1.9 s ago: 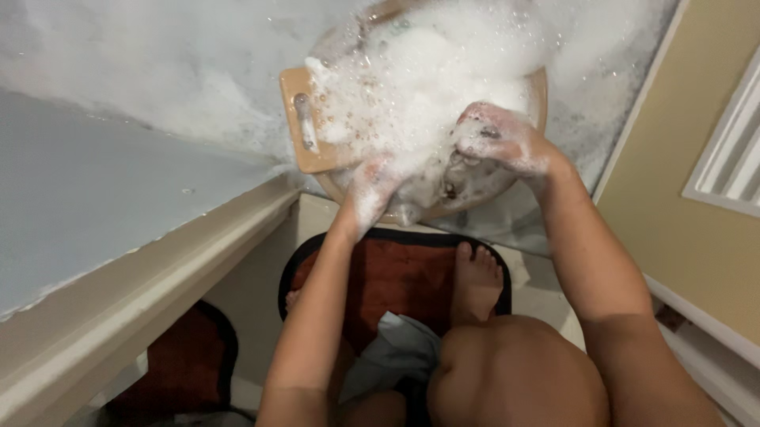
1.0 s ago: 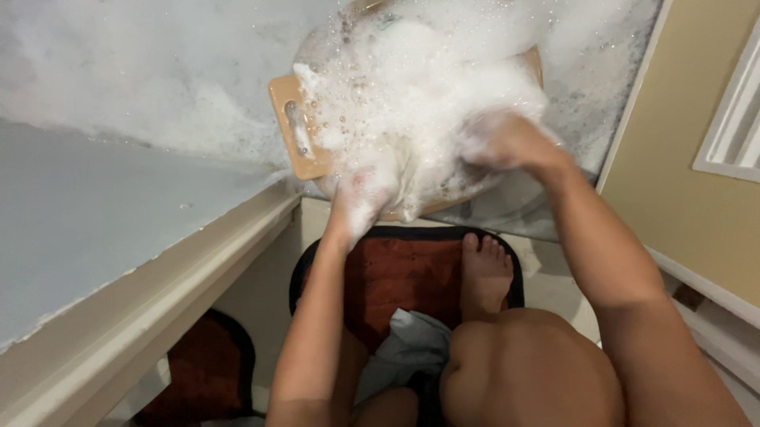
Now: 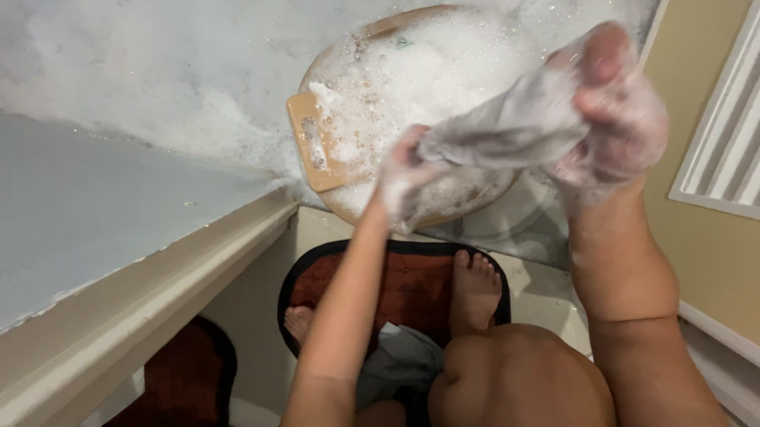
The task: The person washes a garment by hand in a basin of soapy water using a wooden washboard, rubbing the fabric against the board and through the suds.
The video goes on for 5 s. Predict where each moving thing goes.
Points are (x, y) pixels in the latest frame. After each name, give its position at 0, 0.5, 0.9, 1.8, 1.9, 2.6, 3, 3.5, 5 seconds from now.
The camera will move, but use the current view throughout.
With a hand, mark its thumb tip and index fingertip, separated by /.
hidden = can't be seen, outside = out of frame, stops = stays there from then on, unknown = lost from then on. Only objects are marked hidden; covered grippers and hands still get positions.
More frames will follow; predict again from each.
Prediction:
white sock: (517, 125) (404, 127) (380, 124) (366, 132) (361, 132) (334, 151) (345, 161) (367, 132) (364, 148)
left hand: (456, 158)/(446, 134) (358, 140)/(344, 117) (358, 130)/(344, 132) (348, 143)/(335, 126) (344, 142)/(330, 120) (330, 157)/(308, 140) (353, 164)/(333, 159) (350, 167)/(336, 153) (340, 158)/(265, 134)
right hand: (593, 106)/(598, 88) (469, 119)/(466, 115) (411, 133)/(419, 103) (426, 89)/(423, 44) (445, 83)/(431, 36) (352, 147)/(346, 108) (371, 140)/(380, 111) (376, 114)/(374, 78) (403, 123)/(410, 95)

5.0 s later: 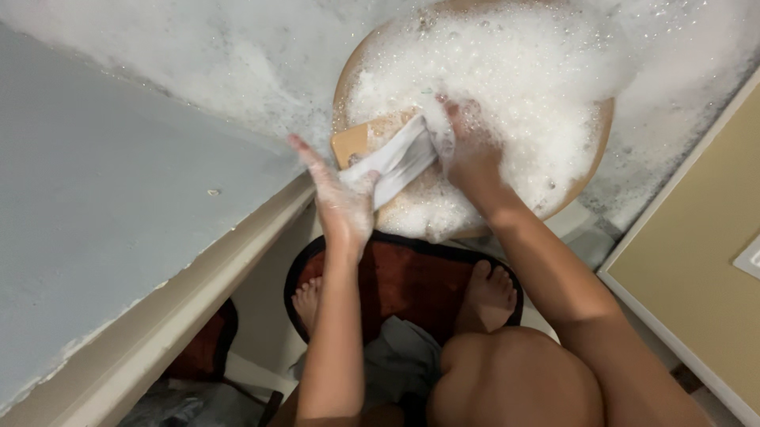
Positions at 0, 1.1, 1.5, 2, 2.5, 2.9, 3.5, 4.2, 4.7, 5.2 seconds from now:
white sock: (394, 158) (391, 149) (387, 146) (375, 145) (388, 134) (392, 137) (383, 146) (382, 155) (384, 148) (387, 155)
left hand: (369, 172)/(290, 137) (382, 188)/(328, 138) (387, 183)/(323, 135) (378, 176)/(318, 133) (385, 179)/(319, 136) (391, 178)/(323, 133) (391, 177)/(331, 131) (390, 182)/(332, 136) (391, 183)/(332, 136) (390, 190)/(339, 137)
right hand: (438, 129)/(451, 97) (432, 135)/(447, 91) (429, 123)/(451, 92) (395, 142)/(406, 105) (419, 119)/(432, 89) (428, 108)/(434, 75) (396, 154)/(405, 115) (399, 147)/(403, 121) (400, 114)/(415, 92) (409, 143)/(417, 122)

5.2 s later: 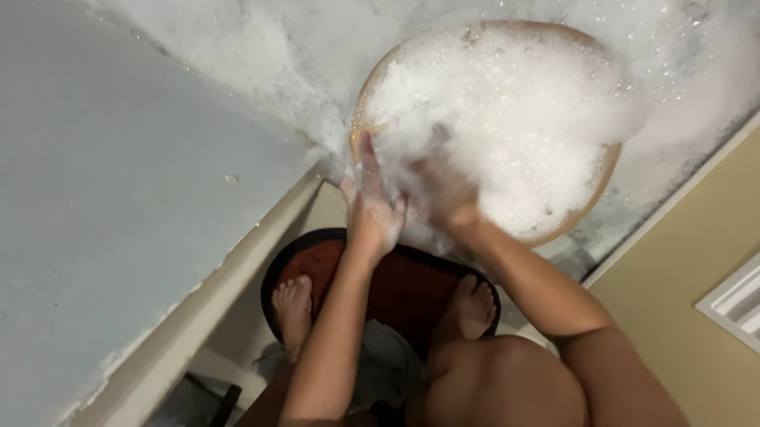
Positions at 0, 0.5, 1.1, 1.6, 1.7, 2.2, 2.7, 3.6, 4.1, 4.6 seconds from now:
white sock: (401, 164) (407, 153) (397, 164) (420, 155) (424, 155) (420, 159) (403, 165) (419, 188) (408, 202) (422, 199)
left hand: (400, 199)/(358, 139) (401, 191)/(359, 135) (400, 196)/(359, 138) (405, 200)/(364, 138) (406, 198)/(365, 133) (399, 171)/(375, 142) (374, 181)/(368, 161) (369, 204)/(364, 180) (389, 215)/(370, 164) (379, 217)/(348, 155)
right hand: (424, 156)/(434, 136) (432, 132)/(441, 118) (415, 146)/(428, 136) (468, 102)/(488, 86) (475, 115)/(492, 106) (467, 180)/(482, 156) (411, 200)/(407, 197) (466, 179)/(470, 155) (454, 179)/(465, 154) (488, 174)/(471, 165)

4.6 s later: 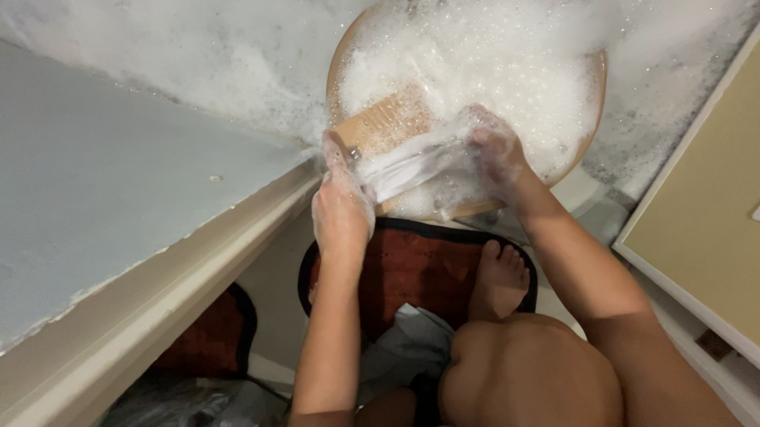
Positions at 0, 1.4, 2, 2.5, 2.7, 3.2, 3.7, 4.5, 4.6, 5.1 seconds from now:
white sock: (410, 163) (398, 143) (371, 158) (376, 152) (400, 132) (369, 147) (378, 158) (382, 178) (394, 142) (401, 139)
left hand: (366, 185)/(321, 132) (345, 164)/(342, 144) (341, 160)/(348, 158) (364, 158)/(354, 156) (350, 156)/(353, 159) (348, 161)/(357, 157) (350, 161)/(357, 153) (365, 175)/(371, 179) (362, 171)/(368, 175) (370, 175)/(362, 175)
right hand: (475, 123)/(461, 122) (464, 134)/(498, 84) (374, 171)/(369, 122) (382, 133)/(379, 97) (419, 97)/(435, 64) (390, 130)/(384, 98) (385, 152)/(376, 120) (408, 142)/(416, 86) (411, 109)/(408, 76) (429, 94)/(437, 59)

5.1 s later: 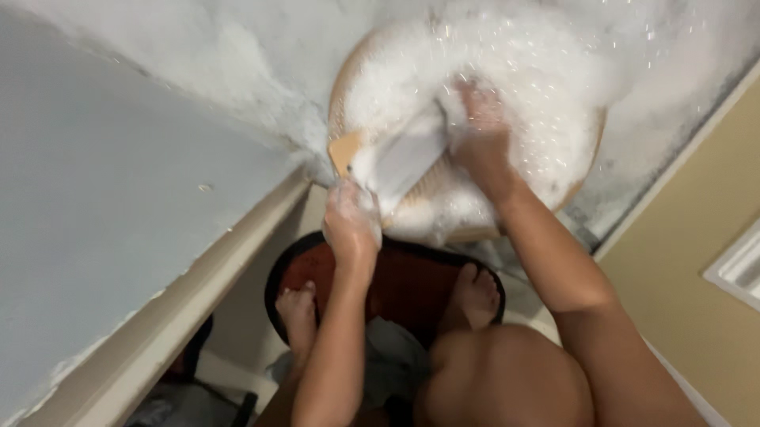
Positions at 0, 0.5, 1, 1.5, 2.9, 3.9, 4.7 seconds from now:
white sock: (404, 158) (390, 172) (362, 179) (404, 167) (399, 170) (393, 182) (398, 183)
left hand: (368, 191)/(357, 188) (365, 189)/(362, 186) (357, 186)/(362, 193) (374, 190)/(361, 191) (373, 198)/(357, 201) (375, 206)/(360, 200) (375, 212)/(366, 204)
right hand: (437, 115)/(452, 82) (407, 136)/(414, 93) (391, 157)/(387, 117) (476, 122)/(479, 97) (435, 117)/(451, 86) (413, 168)/(435, 117) (429, 129)/(446, 93)

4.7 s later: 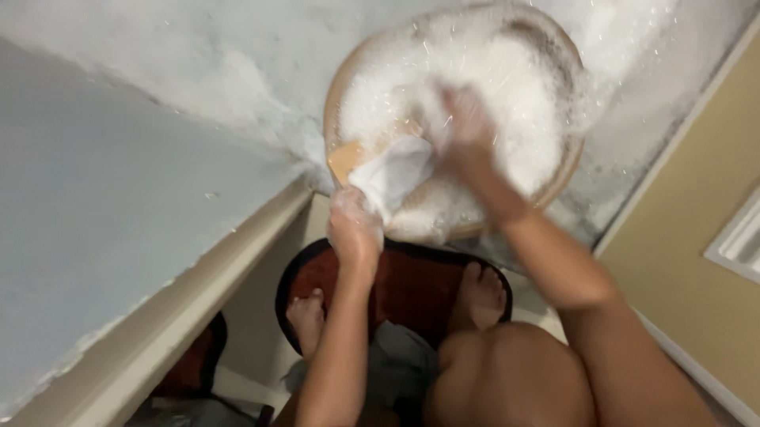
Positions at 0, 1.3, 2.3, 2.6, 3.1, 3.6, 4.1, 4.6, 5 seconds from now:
white sock: (392, 171) (373, 177) (383, 161) (379, 167) (387, 167) (409, 164) (407, 167) (405, 157) (405, 147)
wooden washboard: (386, 168) (386, 168) (386, 168) (386, 168) (386, 168) (386, 168) (386, 168) (381, 148) (379, 139)
left hand: (371, 201)/(361, 193) (364, 200)/(361, 197) (362, 190)/(342, 201) (343, 194)/(316, 202) (320, 198)/(304, 184) (375, 195)/(378, 178) (384, 170)/(379, 157) (383, 185)/(380, 169) (386, 179)/(384, 168)
right hand: (419, 116)/(434, 81) (397, 136)/(409, 103) (408, 131)/(414, 118) (432, 125)/(435, 126) (461, 127)/(469, 120) (451, 115)/(460, 91) (448, 152)/(484, 105) (428, 141)/(446, 97) (428, 121)/(449, 79)

